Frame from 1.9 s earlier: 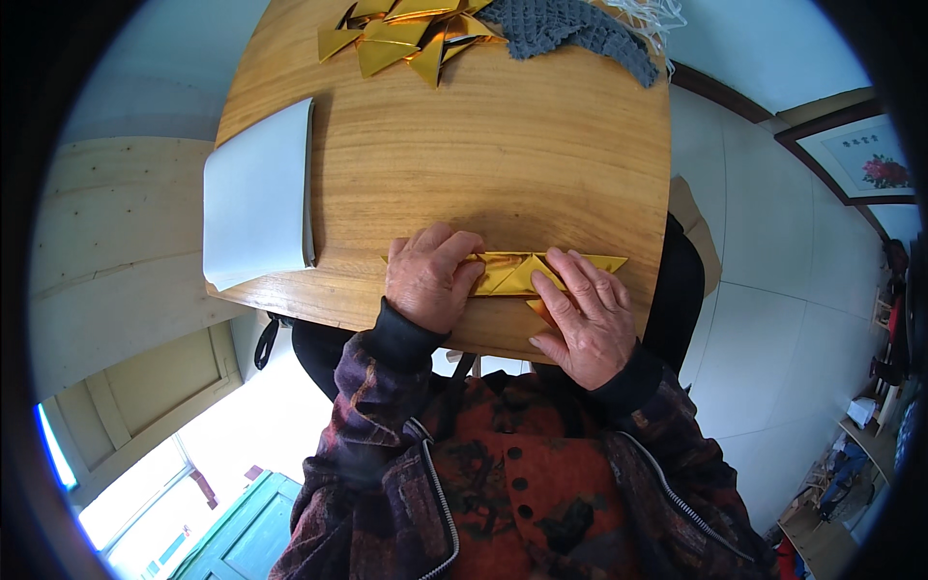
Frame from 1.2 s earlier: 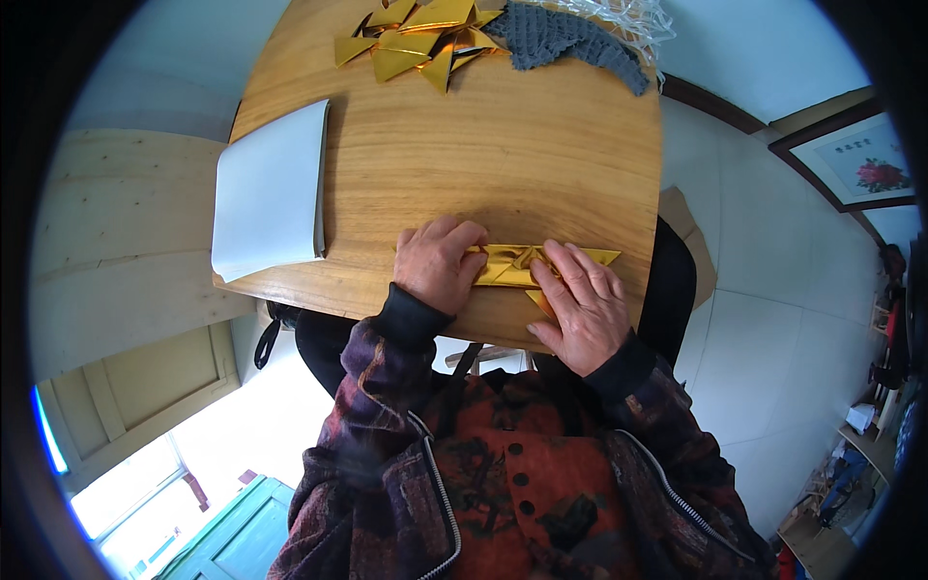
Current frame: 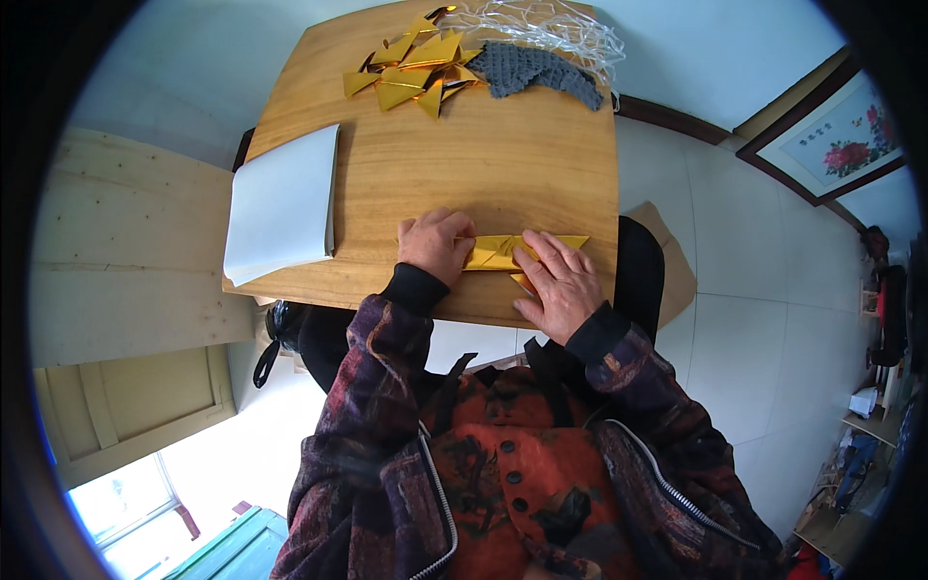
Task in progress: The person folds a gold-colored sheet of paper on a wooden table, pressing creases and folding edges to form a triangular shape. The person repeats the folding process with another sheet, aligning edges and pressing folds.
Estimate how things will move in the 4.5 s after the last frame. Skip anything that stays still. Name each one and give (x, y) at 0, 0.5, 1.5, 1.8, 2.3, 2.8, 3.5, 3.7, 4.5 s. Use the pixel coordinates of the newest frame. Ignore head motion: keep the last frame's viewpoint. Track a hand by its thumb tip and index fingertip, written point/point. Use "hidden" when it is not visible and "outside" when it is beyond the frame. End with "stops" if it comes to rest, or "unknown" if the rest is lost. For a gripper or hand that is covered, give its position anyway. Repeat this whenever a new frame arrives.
gold foil paper sheet: (496, 252) (495, 250) (492, 251) (496, 255) (490, 260) (495, 261) (495, 258) (497, 264) (495, 271)
left hand: (467, 242)/(468, 237) (479, 277)/(479, 247) (516, 322)/(504, 255) (509, 332)/(512, 265) (494, 315)/(501, 269) (496, 312)/(512, 272) (509, 328)/(491, 263) (510, 336)/(490, 270) (509, 342)/(487, 277)
right hand: (522, 303)/(520, 251) (519, 300)/(521, 251) (519, 298)/(521, 250) (522, 306)/(522, 252) (484, 336)/(497, 266) (511, 327)/(529, 258) (511, 319)/(513, 253) (522, 321)/(524, 263) (537, 268)/(546, 265)

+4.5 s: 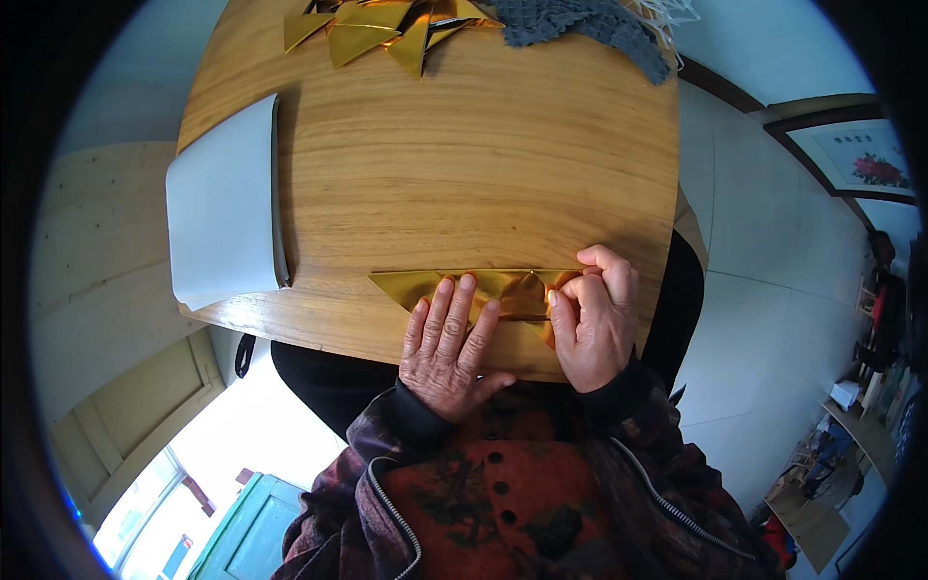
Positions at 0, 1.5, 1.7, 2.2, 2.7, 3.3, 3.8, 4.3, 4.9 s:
gold foil paper sheet: (502, 294) (494, 279) (495, 274) (506, 266) (492, 266) (499, 258) (510, 268) (494, 270) (505, 271)
left hand: (515, 376)/(490, 300) (511, 357)/(493, 287) (512, 362)/(496, 284) unknown
right hand: (556, 295)/(569, 297) (494, 371)/(511, 285) (503, 370)/(511, 283) (554, 360)/(574, 282) (509, 333)/(512, 258) (504, 328)/(507, 256) (556, 332)/(568, 285) (545, 350)/(522, 327) (553, 346)/(538, 332)

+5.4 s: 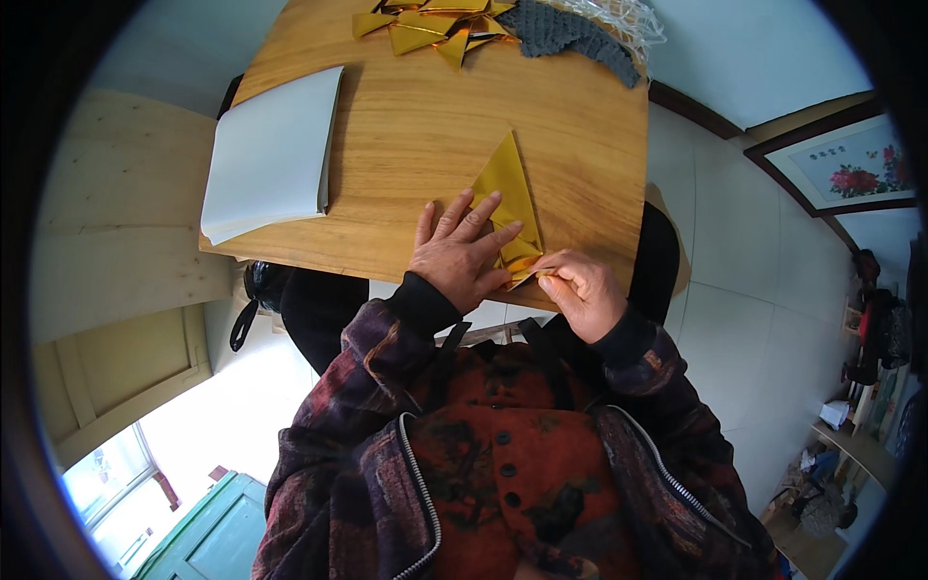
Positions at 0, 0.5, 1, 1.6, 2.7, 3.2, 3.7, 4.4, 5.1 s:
left hand: (500, 276)/(516, 227) (489, 272)/(517, 229) (488, 272)/(514, 231) (483, 272)/(513, 231) (488, 261)/(518, 235) (486, 258)/(516, 233) (493, 265)/(518, 230) stops
right hand: (543, 279)/(541, 277) (536, 256)/(543, 259) (536, 252)/(544, 255) (531, 249)/(548, 250) (541, 259)/(545, 252) (537, 256)/(545, 250) (519, 288)/(524, 248) (544, 264)/(555, 264) (513, 319)/(511, 258)

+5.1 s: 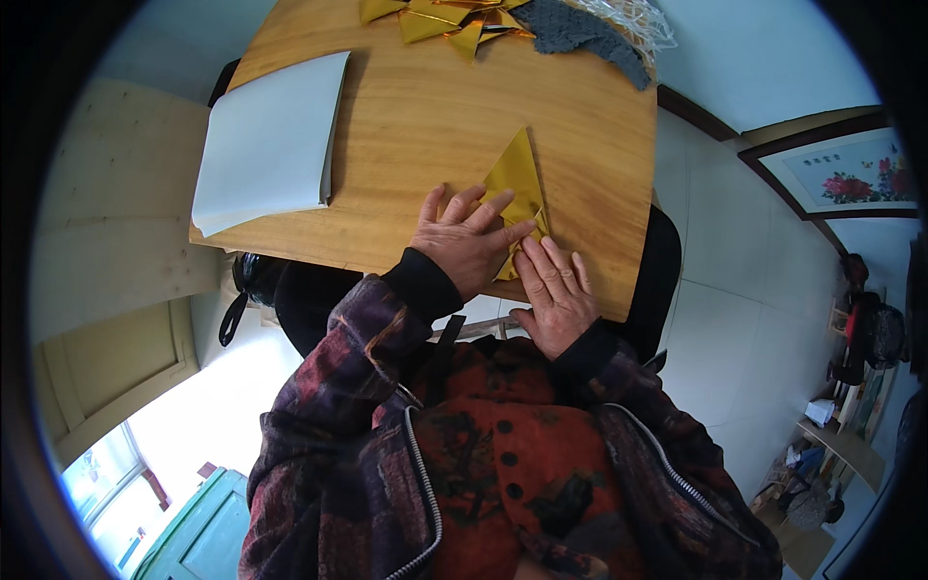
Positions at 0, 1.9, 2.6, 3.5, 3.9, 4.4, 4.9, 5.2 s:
gold foil paper sheet: (519, 203) (509, 196) (507, 215) (511, 238) (512, 237) (507, 237) (510, 233) (534, 250)
left hand: (499, 257)/(525, 224) (492, 242)/(518, 218) (481, 251)/(510, 227) (489, 274)/(519, 249) (489, 273)/(519, 250) (486, 275)/(516, 251) (487, 274)/(516, 249) (483, 275)/(491, 232)
right hand: (516, 315)/(518, 254) (492, 321)/(506, 255) (536, 324)/(535, 308) (543, 286)/(539, 291) (544, 312)/(539, 320) (530, 274)/(492, 295) (528, 279)/(494, 292) (556, 291)/(527, 300)

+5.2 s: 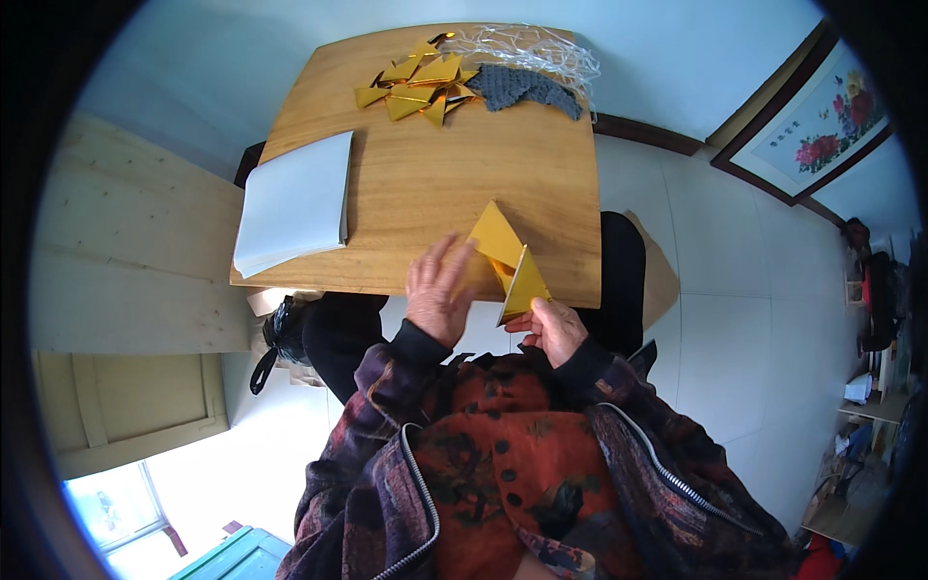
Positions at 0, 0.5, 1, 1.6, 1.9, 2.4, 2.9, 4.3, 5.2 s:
gold foil paper sheet: (510, 265) (453, 261) (459, 261) (487, 268) (508, 257) (510, 261) (503, 263) stops
left hand: (470, 289)/(470, 251) (469, 281)/(482, 250) (471, 268)/(483, 255) (501, 314)/(498, 296) (496, 313)/(493, 294) (452, 227)/(463, 215) (482, 265)/(490, 220) (493, 285)/(491, 217) (492, 275)/(491, 220)
right hand: (535, 295)/(513, 311) (516, 303)/(500, 307) (500, 309)/(500, 315) (517, 305)/(506, 298) (517, 288)/(519, 287) (515, 249)/(513, 241) (532, 277)/(512, 258) (535, 309)/(514, 282) (529, 294)/(515, 282)

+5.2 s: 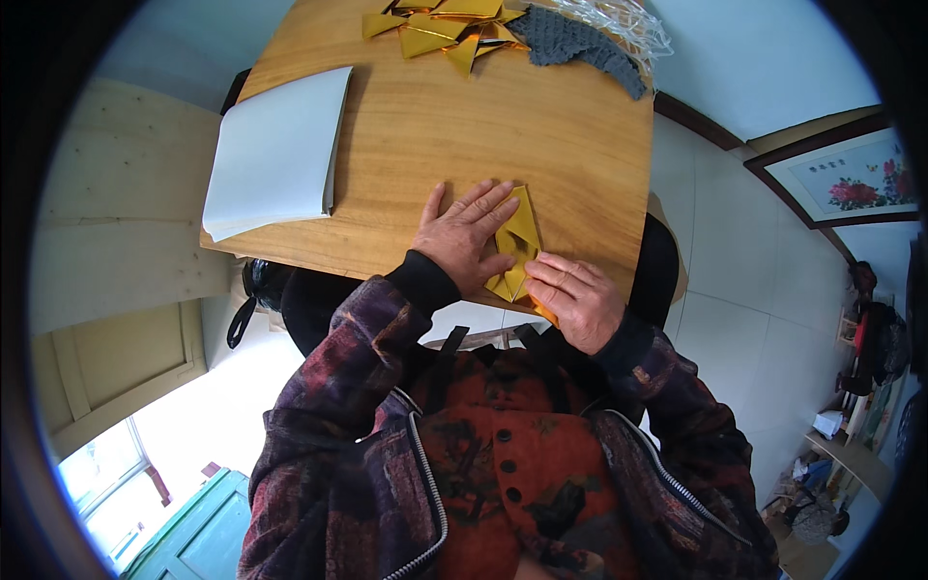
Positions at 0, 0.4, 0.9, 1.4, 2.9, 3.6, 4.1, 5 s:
gold foil paper sheet: (518, 246) (517, 236) (516, 233) (515, 234) (521, 224) (519, 223) (513, 221) (514, 242)
left hand: (504, 263)/(514, 199) (504, 274)/(514, 203) (489, 270)/(515, 203) (484, 266)/(514, 206) (498, 241)/(525, 209) (495, 241)/(523, 208) (487, 235)/(515, 205) (486, 255)/(511, 219)
right hand: (545, 299)/(532, 283) (546, 270)/(535, 262) (532, 244)/(541, 246) (531, 236)/(537, 223) (504, 306)/(504, 255) (502, 315)/(496, 257) (488, 334)/(472, 290) (512, 333)/(510, 285)

